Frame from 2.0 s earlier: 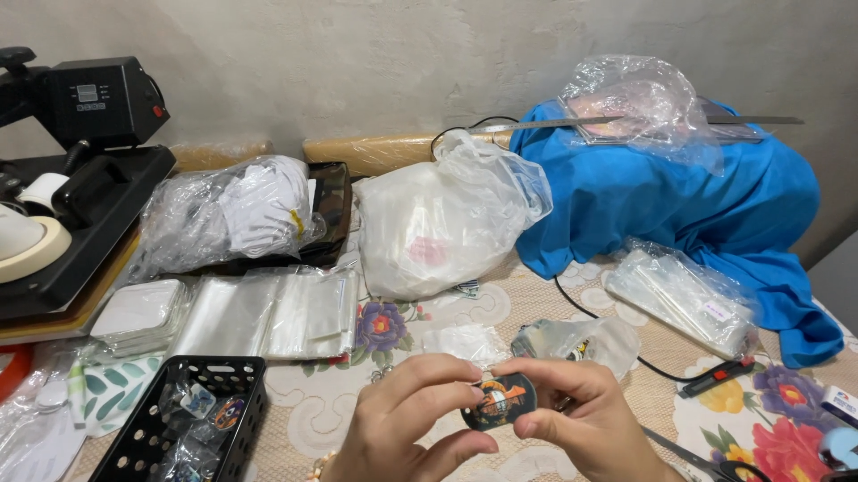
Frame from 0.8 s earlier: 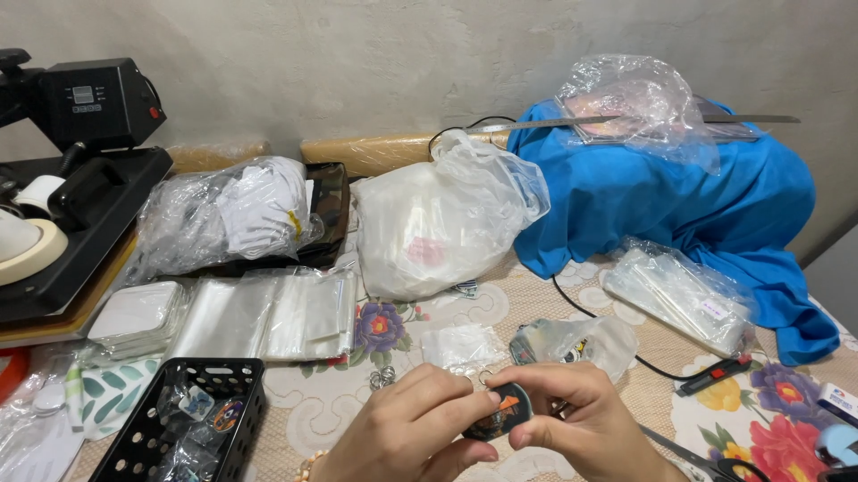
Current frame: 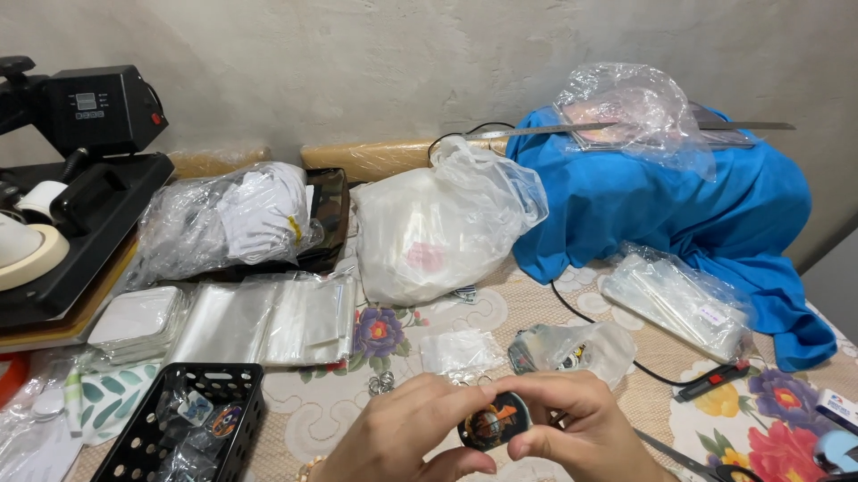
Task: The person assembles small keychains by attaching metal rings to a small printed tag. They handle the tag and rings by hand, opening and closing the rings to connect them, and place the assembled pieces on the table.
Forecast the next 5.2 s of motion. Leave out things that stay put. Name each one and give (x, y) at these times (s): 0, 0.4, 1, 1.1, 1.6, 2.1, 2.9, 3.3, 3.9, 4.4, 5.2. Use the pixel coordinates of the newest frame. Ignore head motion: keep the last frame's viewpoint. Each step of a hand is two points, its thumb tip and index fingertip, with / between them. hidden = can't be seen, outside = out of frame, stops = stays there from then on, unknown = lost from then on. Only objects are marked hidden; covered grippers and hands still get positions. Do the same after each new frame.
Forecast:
black oval tag with orange print: (495, 419) (496, 419) (500, 416) (500, 416) (486, 410) (473, 405) (476, 421) (476, 426) (476, 423) (480, 423) (489, 446)
left hand: (492, 462)/(491, 388) (495, 465)/(480, 417) (499, 465)/(491, 402) (498, 468)/(490, 404) (484, 438)/(463, 380) (447, 404)/(468, 358) (461, 430)/(480, 375) (466, 433)/(479, 382) (468, 432)/(480, 380) (465, 423)/(488, 381) (476, 450)/(506, 403)
right hand: (505, 439)/(488, 390) (503, 438)/(490, 386) (507, 436)/(490, 385) (504, 435)/(490, 385) (499, 441)/(491, 386) (491, 443)/(517, 399) (516, 427)/(502, 416) (519, 436)/(504, 427) (521, 450)/(500, 421) (504, 471)/(508, 433) (496, 460)/(495, 425)

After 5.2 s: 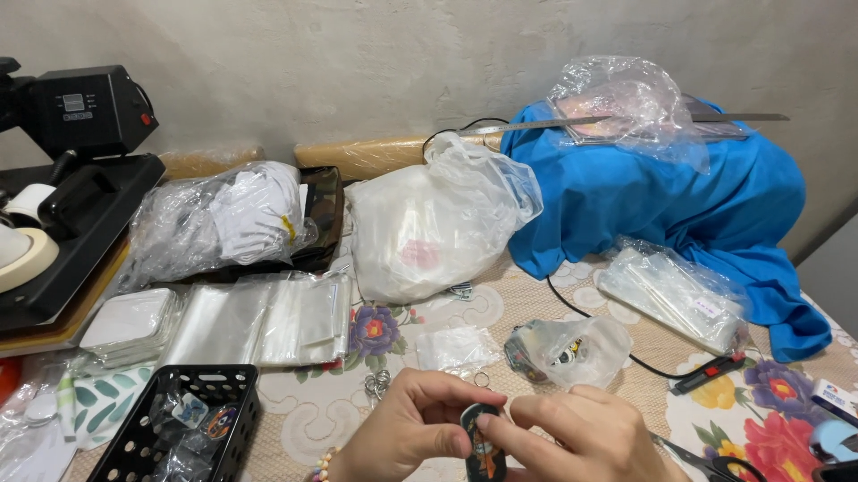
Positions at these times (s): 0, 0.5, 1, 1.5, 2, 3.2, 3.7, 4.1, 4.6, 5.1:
left hand: (470, 448)/(501, 400) (468, 446)/(503, 403) (465, 446)/(500, 400) (464, 444)/(497, 397) (466, 443)/(496, 397) (452, 425)/(483, 386) (468, 444)/(491, 393) stops
right hand: (490, 458)/(488, 422) (502, 465)/(494, 425) (501, 463)/(495, 429) (493, 457)/(486, 422) (488, 457)/(486, 416) (533, 470)/(508, 450) (497, 467)/(495, 445) (504, 462)/(489, 442) (508, 462)/(483, 448) (507, 461)/(482, 447)

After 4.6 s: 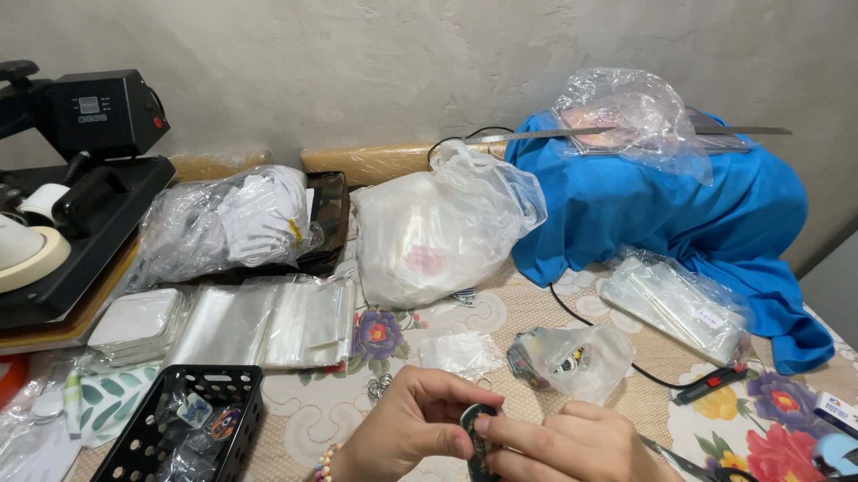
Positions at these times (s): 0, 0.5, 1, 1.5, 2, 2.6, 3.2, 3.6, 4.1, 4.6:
black oval tag with orange print: (480, 443) (481, 443) (479, 443) (478, 439) (475, 438) (475, 439) (474, 437) (475, 436) (461, 406) (476, 418)
left hand: (475, 450)/(497, 401) (472, 452)/(496, 401) (473, 452)/(496, 402) (469, 448)/(492, 398) (470, 449)/(492, 398) (469, 450)/(491, 396) (466, 447)/(488, 395) (468, 447)/(489, 394) (450, 412)/(457, 368) (474, 429)/(469, 406)
right hand: (513, 465)/(489, 452) (512, 465)/(488, 450) (510, 462)/(487, 442) (508, 468)/(490, 454) (505, 473)/(488, 456) (509, 470)/(484, 455) (505, 470)/(487, 455) (506, 470)/(488, 455) (520, 412)/(523, 402) (483, 433)/(495, 470)

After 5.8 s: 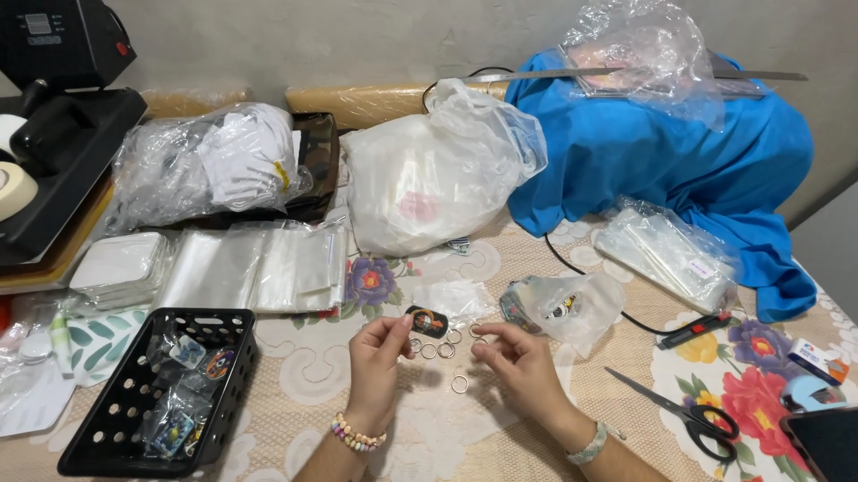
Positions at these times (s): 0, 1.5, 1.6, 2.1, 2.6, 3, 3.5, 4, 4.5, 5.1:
black oval tag with orange print: (426, 321) (447, 346) (445, 345) (449, 347) (455, 346) (468, 364) (475, 362) (471, 360) (470, 376) (467, 377)
left hand: (409, 320)/(411, 333) (436, 346)/(454, 359) (436, 350)/(454, 360) (436, 341)/(466, 330) (455, 360)/(471, 342) (464, 361)/(474, 372) (475, 370)/(455, 386) (472, 360)/(470, 372) (476, 376)/(468, 391) (471, 381)/(447, 398)
right hand: (475, 349)/(470, 331) (453, 360)/(461, 334) (448, 348)/(454, 340) (483, 324)/(498, 351) (476, 348)/(489, 377) (501, 349)/(498, 356) (495, 360)/(495, 368) (501, 355)/(503, 351) (498, 386)/(521, 383) (493, 382)/(517, 379)

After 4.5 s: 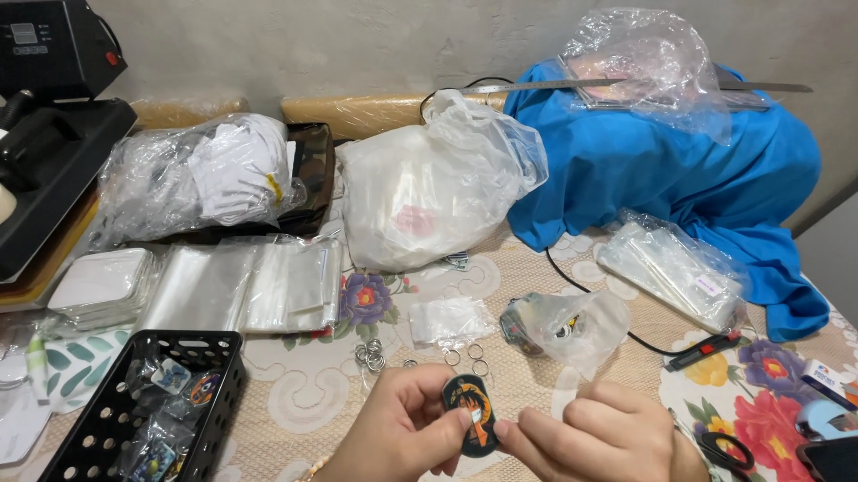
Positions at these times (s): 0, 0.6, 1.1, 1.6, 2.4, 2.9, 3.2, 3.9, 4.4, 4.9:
black oval tag with orange print: (471, 415) (467, 415) (464, 412) (463, 410) (464, 407) (469, 407) (469, 416) (470, 422) (472, 431) (474, 372)
left hand: (477, 414)/(468, 431) (471, 417)/(446, 437) (470, 414)/(444, 433) (468, 412)/(440, 430) (465, 409)/(429, 423) (468, 408)/(444, 423) (474, 411)/(475, 426) (477, 416)/(461, 433) (475, 430)/(461, 444) (464, 375)/(470, 351)
right hand: (502, 427)/(526, 424) (495, 423)/(522, 421) (501, 421)/(500, 417) (494, 424)/(506, 420) (499, 422)/(506, 417) (505, 415)/(495, 387) (506, 407)/(510, 379) (501, 418)/(496, 397) (507, 428)/(506, 409) (512, 376)/(510, 363)

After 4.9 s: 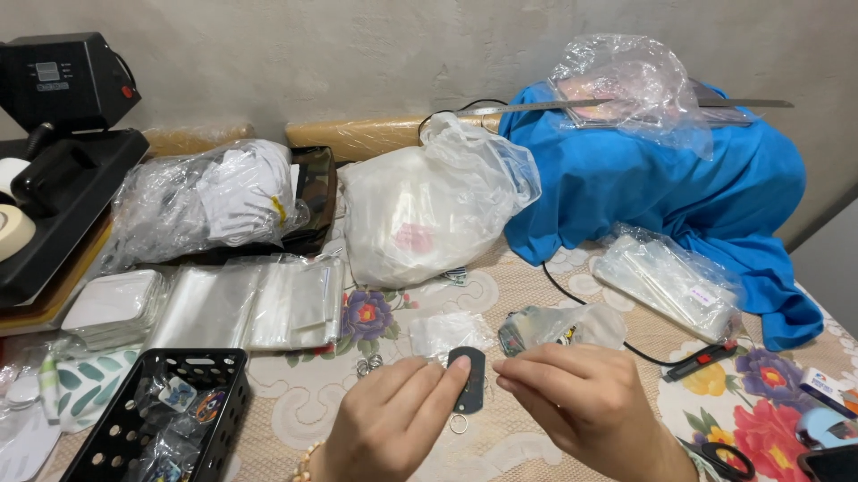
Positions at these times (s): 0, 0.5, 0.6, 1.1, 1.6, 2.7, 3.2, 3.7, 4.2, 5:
black oval tag with orange print: (466, 380) (467, 389) (467, 389) (467, 394) (434, 383) (436, 407) (431, 405) (438, 412) (440, 407) (443, 418)
small metal ring: hidden hidden hidden hidden (476, 348) (477, 381) stops
left hand: (457, 384)/(462, 360) (454, 403)/(462, 376) (455, 402)/(463, 376) (456, 405)/(461, 380) (447, 374)/(478, 370) (481, 405)/(478, 400) (472, 396)/(472, 390) (473, 397)/(471, 393) stops
right hand: (503, 384)/(501, 371) (510, 432)/(489, 413) (509, 434)/(490, 412) (504, 413)/(505, 376) (499, 354)/(479, 334) (486, 372)/(472, 370) (483, 387)/(482, 383) (478, 387)/(488, 393) stops

